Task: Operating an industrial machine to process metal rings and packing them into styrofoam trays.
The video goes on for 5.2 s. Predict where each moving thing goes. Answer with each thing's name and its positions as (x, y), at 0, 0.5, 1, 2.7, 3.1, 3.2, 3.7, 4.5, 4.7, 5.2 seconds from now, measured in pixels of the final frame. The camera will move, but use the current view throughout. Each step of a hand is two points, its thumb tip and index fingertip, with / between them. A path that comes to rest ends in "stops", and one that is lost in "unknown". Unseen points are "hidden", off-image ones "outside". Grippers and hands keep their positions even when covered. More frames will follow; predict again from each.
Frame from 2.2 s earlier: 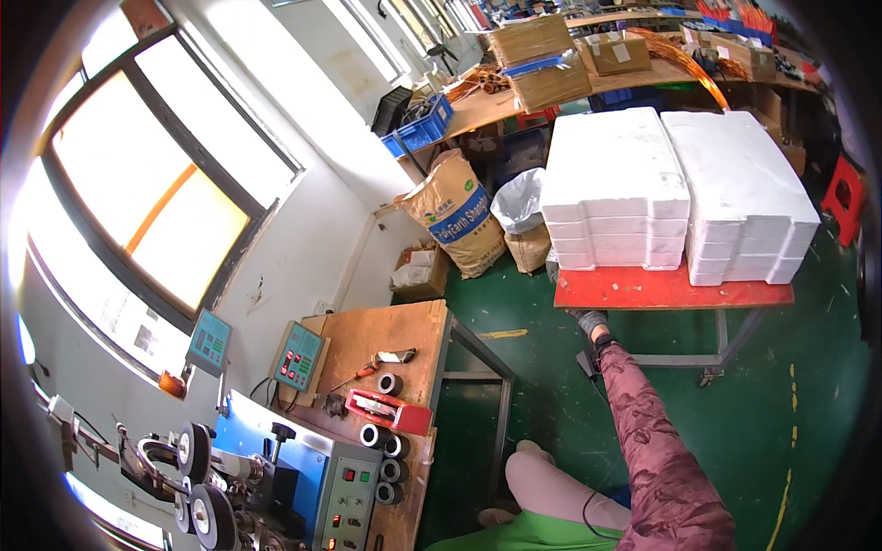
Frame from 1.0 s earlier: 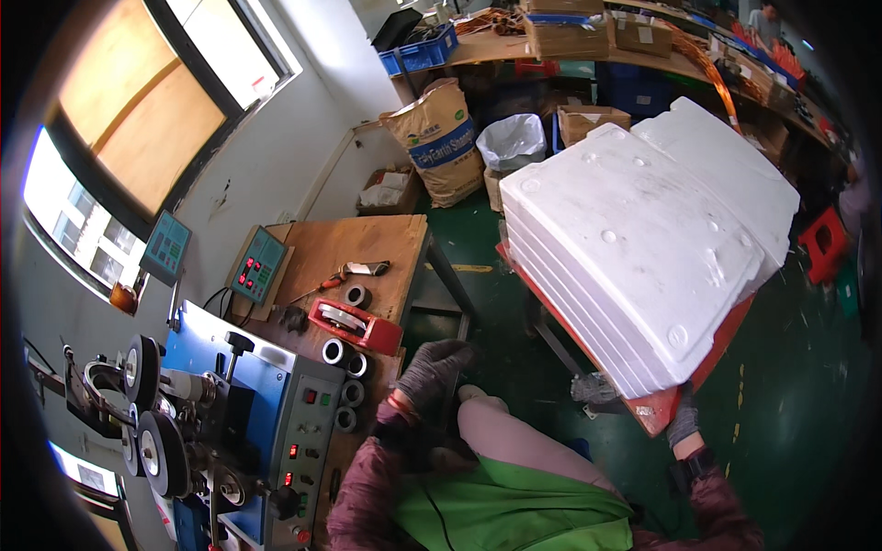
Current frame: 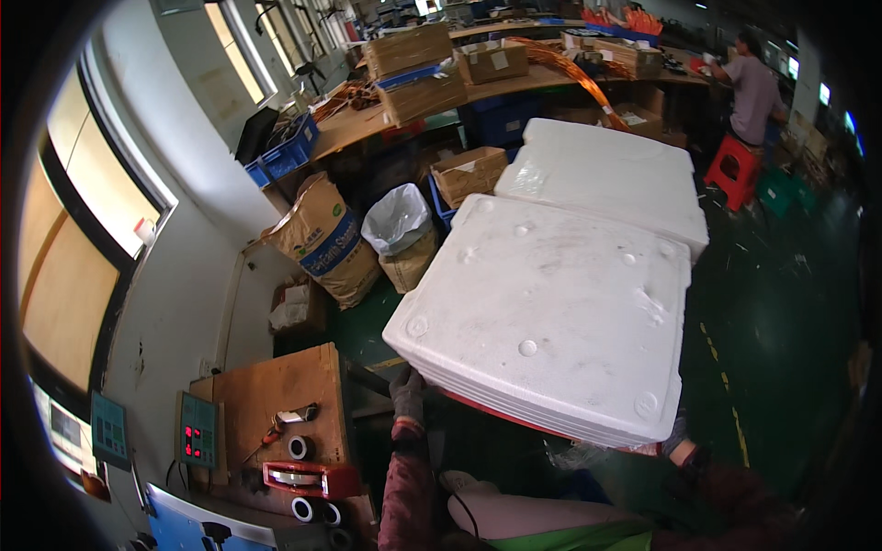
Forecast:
red-topped metal cart: (517, 420) (540, 423) (567, 420) stops
white styrofoam lid: (549, 303) (549, 303) (549, 303) (531, 273) (533, 258) (536, 250) (537, 254) (522, 229) (550, 201) (524, 202)
left hand: (417, 367)/(420, 363) (422, 424)/(417, 416) (400, 489)/(413, 477) (334, 316)/(341, 310) (310, 286)/(322, 297) (323, 274)/(331, 293) (320, 292)/(324, 303) (297, 262)/(309, 269) (276, 243)/(291, 254) (283, 233)/(308, 255)
right hand: (653, 399)/(649, 390) (662, 332)/(656, 325) (660, 307)/(653, 299) (682, 227)/(670, 204) (710, 216)/(693, 191) (707, 213)/(697, 182) (693, 210)/(673, 185) (702, 216)/(708, 191) (712, 227)/(726, 195) (683, 201)/(682, 130)

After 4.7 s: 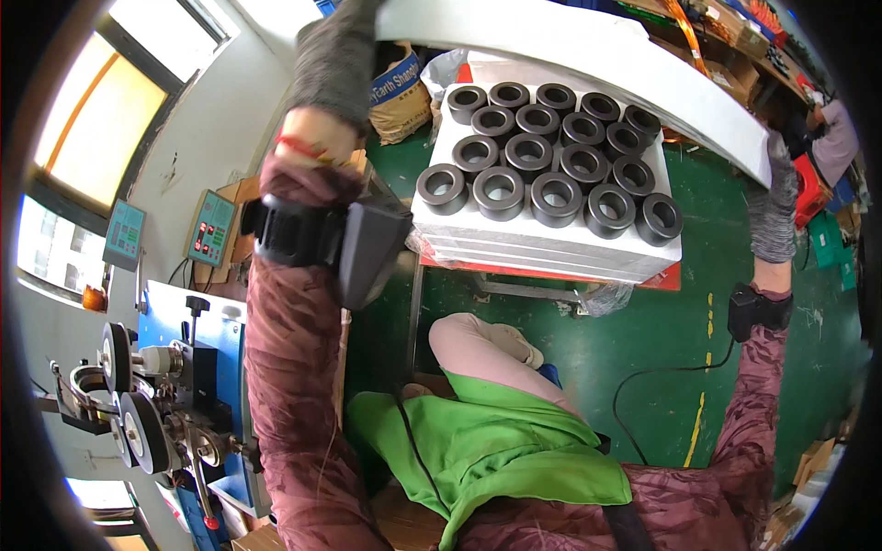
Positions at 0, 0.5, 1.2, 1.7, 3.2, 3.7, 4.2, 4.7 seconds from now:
white styrofoam lid: (579, 48) (555, 45) (753, 3) outside (552, 26) stops
left hand: (337, 11)/(344, 33) (344, 11)/(357, 43) (533, 189)/(518, 145) (527, 186)/(512, 144) (497, 135)/(493, 108) (608, 54)/(597, 74) (633, 84)/(624, 91) (637, 92)/(625, 84)
right hand: (735, 155)/(754, 129) (705, 99)/(721, 50) (791, 40)/(790, 57) unknown

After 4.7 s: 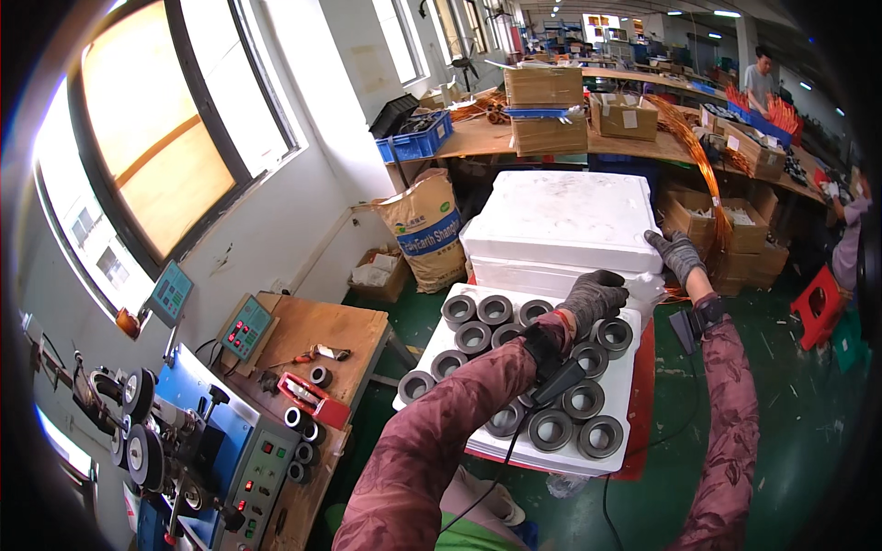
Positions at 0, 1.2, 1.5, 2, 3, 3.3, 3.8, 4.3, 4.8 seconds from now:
red-topped metal cart: (531, 464) (517, 467) (521, 465) (519, 463) (499, 453) (516, 453) (504, 458) stops
dark metal ring: (613, 335) (613, 335) (613, 335) (613, 335) (613, 335) (613, 335) (613, 335) (613, 335) (601, 311)
left hand: (624, 295)/(619, 282) (355, 394)/(361, 391) (364, 397)/(374, 395) (365, 412)/(373, 409) (402, 391)/(420, 388) (412, 395)/(428, 397) (458, 425)/(408, 366) (475, 420)/(432, 367) (387, 470)/(362, 436)
right hand: (644, 233)/(659, 239) (635, 316)/(654, 286) (635, 310)/(650, 289) (632, 301)/(640, 288) (598, 459)/(623, 435) (607, 454)/(628, 432) (569, 451)/(632, 389) (571, 426)/(602, 365) (585, 308)/(592, 308)

